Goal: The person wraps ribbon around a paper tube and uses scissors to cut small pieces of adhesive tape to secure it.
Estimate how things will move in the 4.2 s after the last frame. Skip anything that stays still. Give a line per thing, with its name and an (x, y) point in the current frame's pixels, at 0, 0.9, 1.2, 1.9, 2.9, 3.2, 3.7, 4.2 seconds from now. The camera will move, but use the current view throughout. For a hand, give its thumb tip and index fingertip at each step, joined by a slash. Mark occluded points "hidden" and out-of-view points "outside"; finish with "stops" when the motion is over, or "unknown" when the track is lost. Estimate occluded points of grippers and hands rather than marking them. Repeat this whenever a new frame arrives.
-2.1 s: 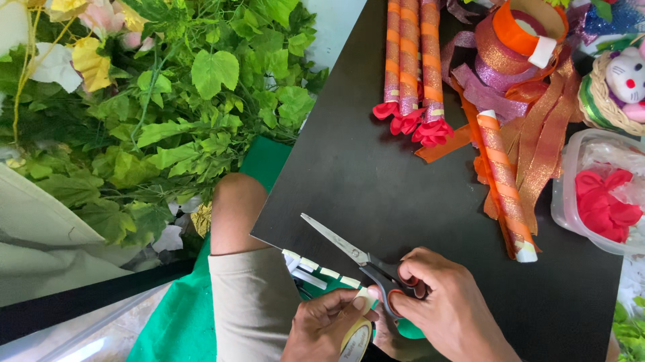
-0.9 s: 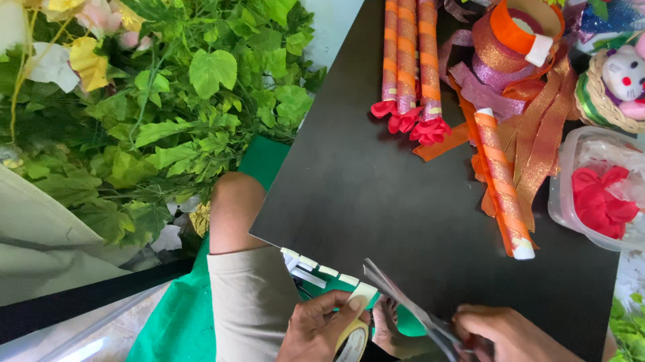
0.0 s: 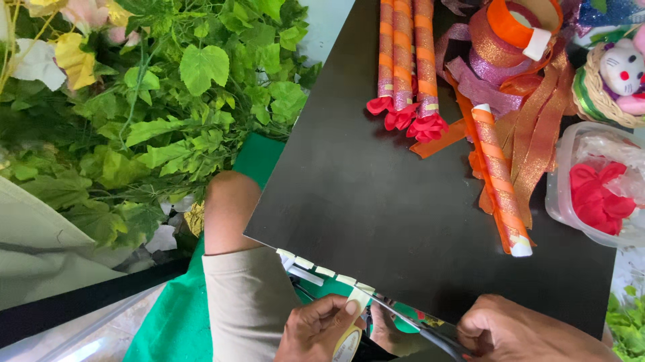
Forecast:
scissors with black and red handles: (423, 330) (445, 337) (411, 269) (372, 262) (446, 334) (454, 358) (440, 336) (435, 334)
roll of pale yellow tape: (348, 343) (353, 351) (367, 347) stops
left hand: (358, 305)/(361, 321) (359, 323)/(365, 333) (376, 313)/(382, 325) (379, 308)/(386, 322) (382, 305)/(386, 328) (380, 306)/(383, 323) (381, 305)/(387, 323) (381, 305)/(388, 321)
right hand: (459, 358)/(478, 360) (498, 360)/outside (415, 308)/(455, 313) (406, 297)/(424, 293) outside outside outside outside

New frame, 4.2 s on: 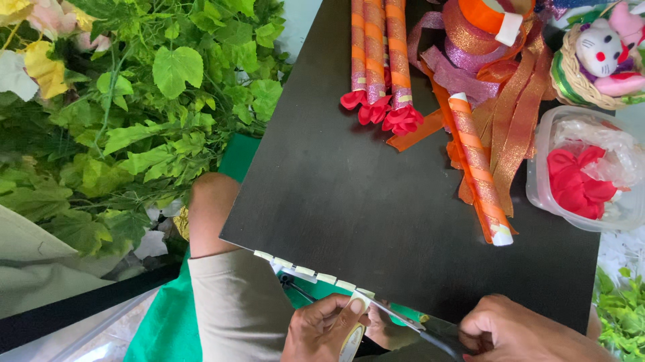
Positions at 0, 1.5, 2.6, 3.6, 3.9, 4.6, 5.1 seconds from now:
scissors with black and red handles: (419, 329) (380, 266) (464, 356) (439, 338) (461, 354) (404, 273) (392, 275)
roll of pale yellow tape: (352, 342) (375, 346) (372, 348) (373, 349) (371, 359) (398, 354) (396, 354)
left hand: (362, 302)/(371, 318) (387, 307)/(391, 322) (382, 309)/(389, 327) (381, 310)/(393, 327) (379, 325)/(385, 339) (406, 312)/(413, 325) (405, 312)/(413, 320)
right hand: outside/(498, 355) (406, 302)/(431, 300) outside outside outside (426, 309)/(457, 312) (425, 311)/(442, 304)

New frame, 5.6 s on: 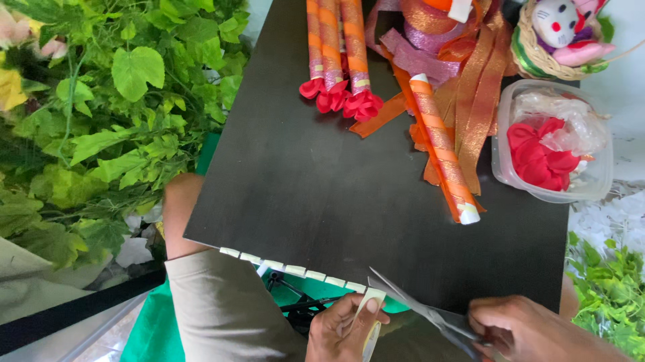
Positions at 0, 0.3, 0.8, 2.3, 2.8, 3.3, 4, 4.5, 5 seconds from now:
scissors with black and red handles: (435, 317) (463, 341) (441, 330) (436, 271) (402, 264) (387, 260) (474, 346) (464, 340) (456, 333)
roll of pale yellow tape: (370, 340) (372, 340) (371, 339) (396, 338) stops
left hand: (375, 301)/(384, 311) (372, 300)/(385, 309) (373, 301)/(384, 311) (400, 300)/(413, 312) (397, 301)/(403, 322) (398, 298)/(395, 329) (395, 304)/(410, 318) (397, 305)/(410, 322) (399, 305)/(410, 327)
right hand: (452, 352)/(497, 351) outside (500, 357)/(506, 360) (434, 314)/(475, 321) (409, 302)/(458, 308) (415, 298)/(439, 299) outside outside outside

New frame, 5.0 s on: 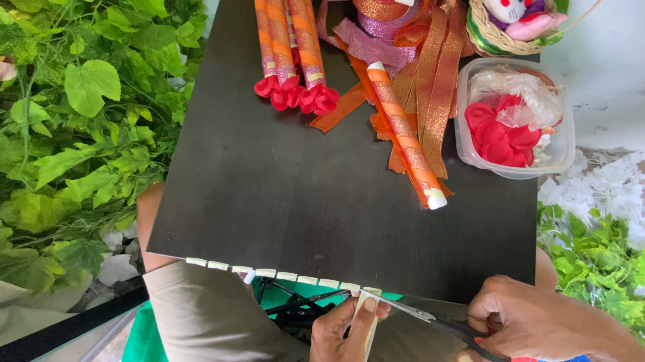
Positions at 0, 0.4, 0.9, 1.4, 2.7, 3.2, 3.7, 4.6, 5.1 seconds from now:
scissors with black and red handles: (431, 319) (450, 349) (445, 361) hidden outside (364, 355) (350, 311) (393, 271) (345, 331)
roll of pale yellow tape: (369, 335) (367, 345) (363, 351) (356, 358) (358, 354) (358, 347) (362, 347) (368, 352) (356, 354)
small cut piece of tape: (371, 291) (381, 323) (376, 334) (370, 356) hidden hidden hidden hidden (374, 283)
left hand: (372, 297)/(386, 318) (378, 315)/(386, 346) (354, 306)/(374, 323) (381, 345)/(386, 360) (366, 317)/(376, 330) (366, 331)/(376, 316) (356, 309)/(362, 298) (370, 319)/(387, 324) (366, 338)/(376, 333)
right hand: (468, 354)/(511, 341) outside outside outside outside (402, 330)/(418, 342) (391, 314)/(396, 320) (398, 305)/(433, 313) (377, 304)/(381, 285)

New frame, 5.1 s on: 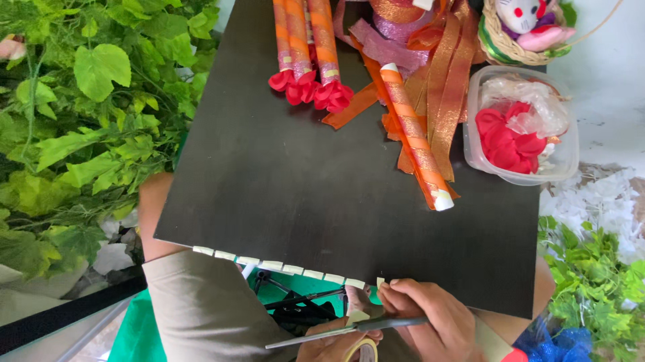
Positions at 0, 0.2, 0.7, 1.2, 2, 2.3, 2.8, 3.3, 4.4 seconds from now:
scissors with black and red handles: (354, 328) (351, 328) (348, 327) (453, 302) (457, 306) (452, 299) (417, 265) (387, 256) (472, 342)
roll of pale yellow tape: (361, 352) (360, 352) (361, 350) (375, 343) (388, 337) (390, 333) (389, 333) (390, 332) (385, 334)
left hand: (371, 337)/(381, 333) (373, 336)/(379, 332) (373, 342)/(380, 332) (384, 312)/(399, 321) (388, 301)/(408, 307) (390, 297)/(408, 300) (389, 298)/(394, 318) (395, 299)/(401, 314) (389, 298)/(403, 313)
right hand: (385, 303)/(391, 284) (378, 299)/(384, 284) (369, 301)/(380, 285) (446, 353)/(442, 328) (468, 345)/(505, 351) (457, 345)/(487, 352) (417, 307)/(455, 305) (416, 290)/(436, 287) outside

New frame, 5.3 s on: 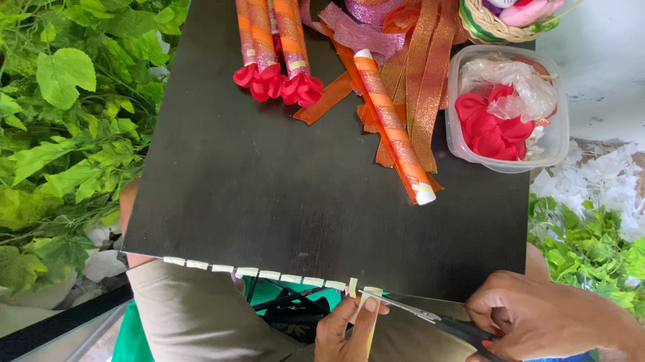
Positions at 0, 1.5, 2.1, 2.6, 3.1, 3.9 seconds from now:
scissors with black and red handles: (437, 320) (468, 303) (410, 267) (388, 257) (420, 266) (466, 326)
roll of pale yellow tape: (369, 334) (379, 331) (388, 334) (386, 331) (393, 341) (390, 341)
left hand: (372, 301)/(387, 315) (399, 303)/(412, 312) (397, 299)/(406, 315) (399, 293)/(408, 314) (394, 301)/(407, 310) (394, 303)/(408, 312)
right hand: (480, 355)/(512, 335) (499, 360)/(532, 331) (423, 309)/(460, 307) (419, 295)/(442, 290) (429, 302)/(477, 301) outside/(544, 350)

